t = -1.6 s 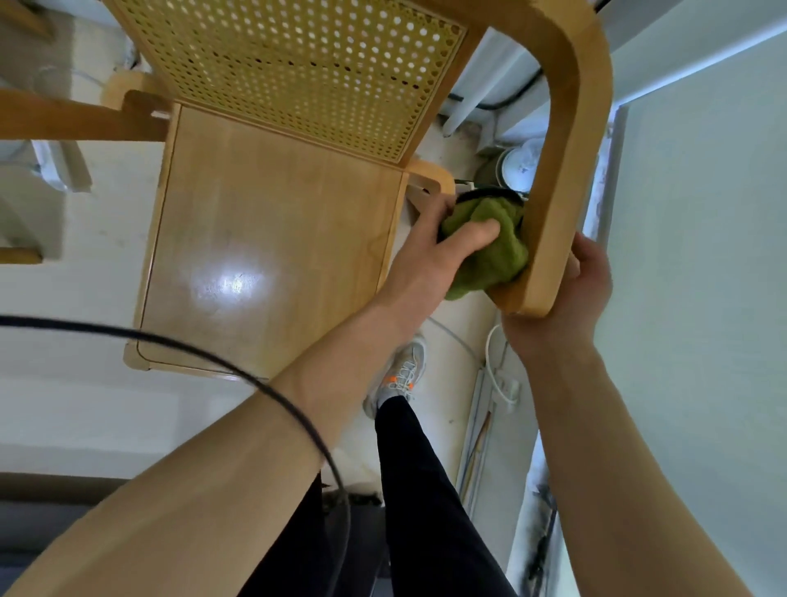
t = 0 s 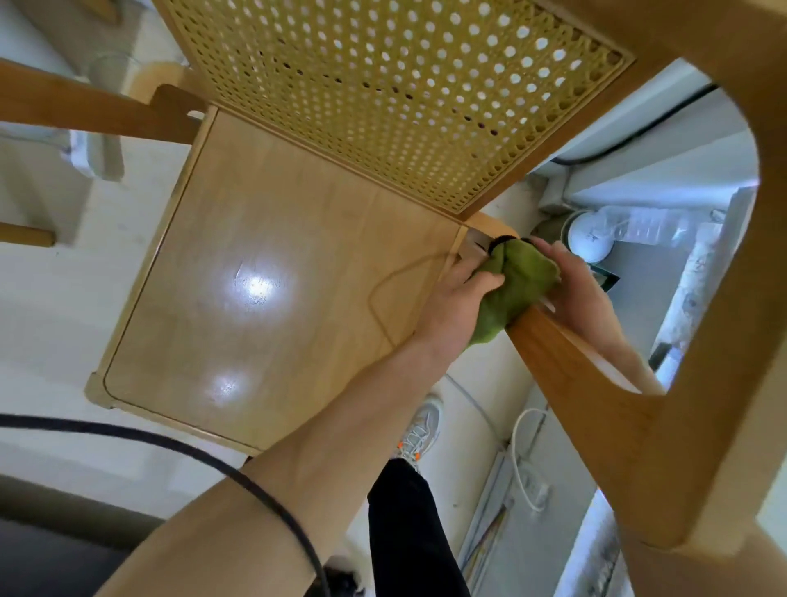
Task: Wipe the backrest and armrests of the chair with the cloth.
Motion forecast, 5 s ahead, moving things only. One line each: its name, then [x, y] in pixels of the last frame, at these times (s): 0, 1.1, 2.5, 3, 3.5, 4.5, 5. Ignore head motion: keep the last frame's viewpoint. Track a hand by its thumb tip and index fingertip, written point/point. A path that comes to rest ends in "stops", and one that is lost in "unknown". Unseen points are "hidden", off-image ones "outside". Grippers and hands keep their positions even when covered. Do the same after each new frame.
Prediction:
green and dark grey cleaning cloth: [514, 282] [521, 253] [530, 243] [493, 339] [473, 259] [488, 243] [523, 236]
left hand: [498, 278]/[508, 267] [460, 295]/[461, 245] [461, 302]/[460, 254] [484, 300]/[465, 318] [487, 258]/[469, 261] [474, 247]/[471, 246] [488, 247]/[495, 232]
right hand: [551, 245]/[521, 231] [511, 255]/[537, 262] [540, 268]/[509, 270] [483, 335]/[456, 346] [503, 367]/[484, 358] [479, 338]/[478, 319] [451, 327]/[455, 293]

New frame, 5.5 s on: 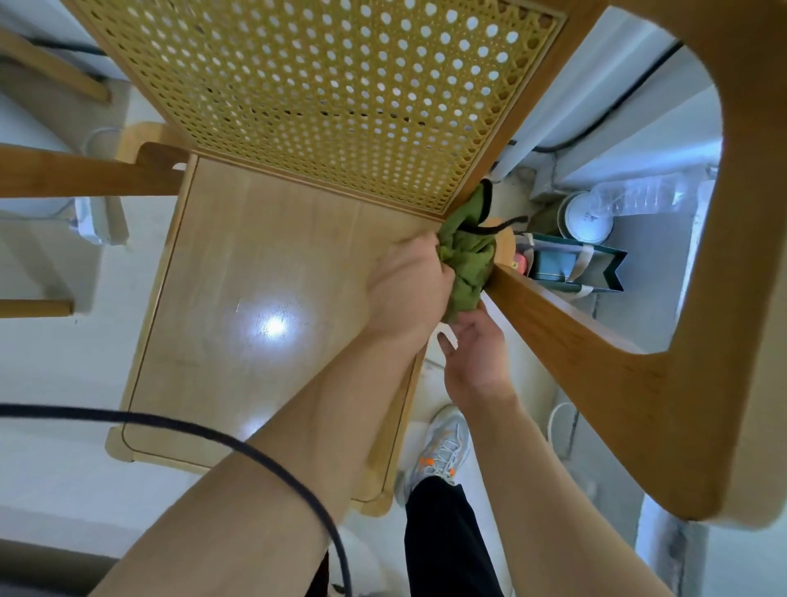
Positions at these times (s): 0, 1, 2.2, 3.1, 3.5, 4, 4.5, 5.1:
green and dark grey cleaning cloth: [467, 255] [183, 288] [135, 310] outside outside outside outside outside
left hand: [436, 256]/[433, 244] [194, 317]/[184, 296] [129, 304]/[115, 305] outside outside outside outside outside
right hand: [450, 320]/[445, 297] [203, 373]/[216, 285] [196, 277]/[229, 220] outside outside outside outside outside

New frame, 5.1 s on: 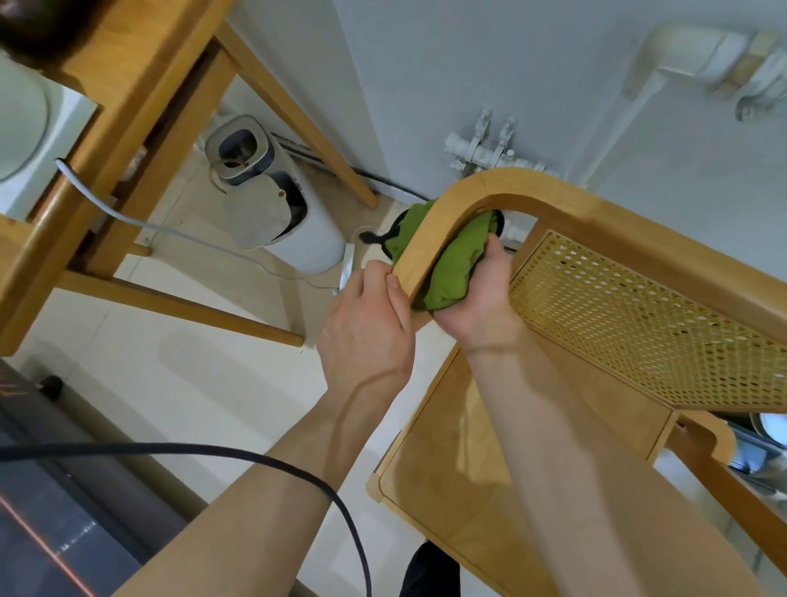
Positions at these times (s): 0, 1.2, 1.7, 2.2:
green and dark grey cleaning cloth: [453, 256] [429, 314] [423, 322] [440, 291]
left hand: [382, 276]/[384, 288] [350, 274]/[376, 280] [399, 298]/[408, 298] [391, 264]/[400, 263]
right hand: [477, 226]/[435, 218] [419, 286]/[420, 288] [421, 299]/[410, 296] [427, 257]/[443, 256]

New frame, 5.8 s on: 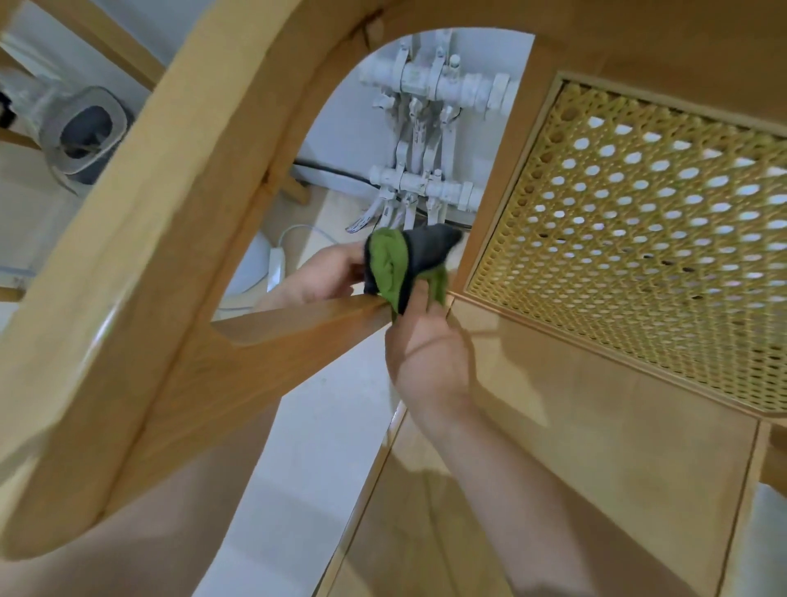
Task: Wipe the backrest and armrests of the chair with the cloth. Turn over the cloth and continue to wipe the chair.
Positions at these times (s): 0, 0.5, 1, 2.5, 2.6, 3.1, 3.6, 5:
green and dark grey cleaning cloth: [406, 262] [370, 285] [395, 359] hidden hidden hidden hidden outside
right hand: [406, 325]/[423, 278] [398, 295]/[385, 260] [425, 372]/[391, 381] unknown

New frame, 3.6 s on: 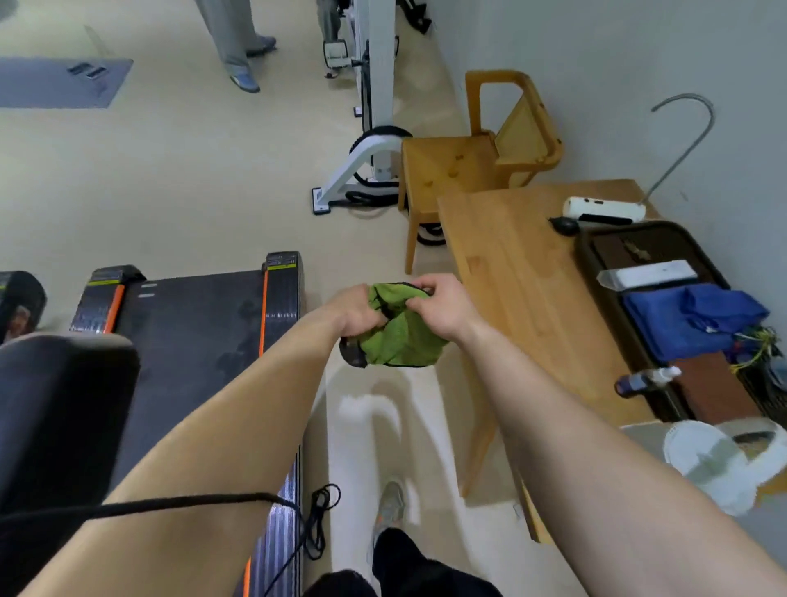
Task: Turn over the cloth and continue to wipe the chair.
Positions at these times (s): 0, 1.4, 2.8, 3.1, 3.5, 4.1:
green and dark grey cleaning cloth: [396, 327] [478, 72] [444, 175] [474, 184] [436, 178] [453, 180]
left hand: [383, 321]/[382, 309] [462, 60]/[465, 55] [441, 172]/[451, 166] [474, 179]/[483, 172] [430, 173]/[443, 170] [440, 177]/[453, 173]
right hand: [411, 304]/[398, 301] [498, 76]/[497, 79] [441, 178]/[456, 179] [476, 188]/[493, 189] [429, 181]/[443, 184] [438, 184]/[453, 187]

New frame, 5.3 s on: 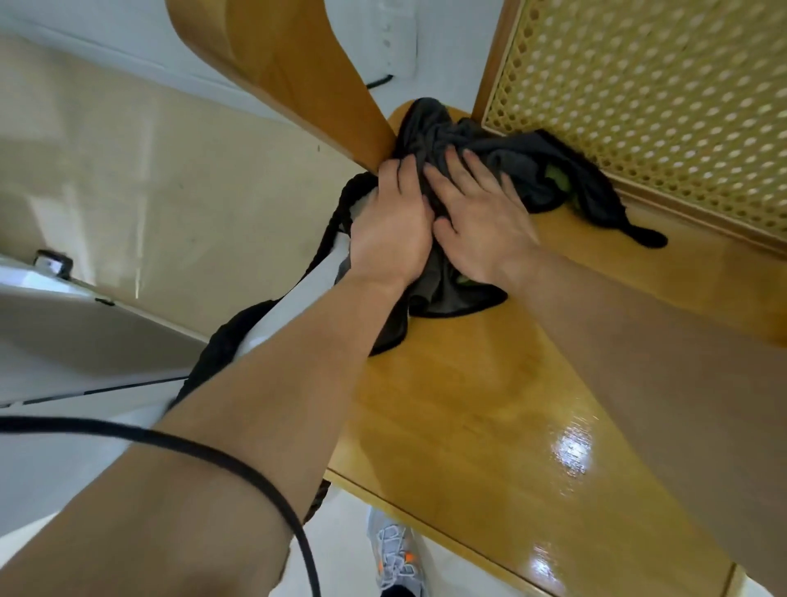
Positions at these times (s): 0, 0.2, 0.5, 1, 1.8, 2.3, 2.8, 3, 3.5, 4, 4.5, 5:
green and dark grey cleaning cloth: [473, 197] [436, 223] [430, 223] [391, 301] [403, 265] [327, 375] [333, 388] [360, 416] [421, 455] [464, 469] outside [726, 551]
left hand: [419, 197]/[403, 168] [391, 233]/[378, 209] [380, 221]/[383, 218] [334, 314]/[345, 326] [357, 265]/[364, 279] [277, 435]/[286, 422] [298, 451]/[315, 430] [372, 492]/[402, 467] [413, 508]/[403, 476] [412, 513]/[400, 480] outside [737, 588]/[717, 531]
right hand: [439, 211]/[432, 162] [413, 208]/[403, 162] [407, 249]/[398, 198] [354, 323]/[355, 266] [376, 276]/[373, 224] [293, 440]/[279, 395] [314, 468]/[282, 421] [393, 514]/[356, 465] [457, 541]/[420, 490] [466, 540]/[431, 490] outside [773, 557]/[767, 510]

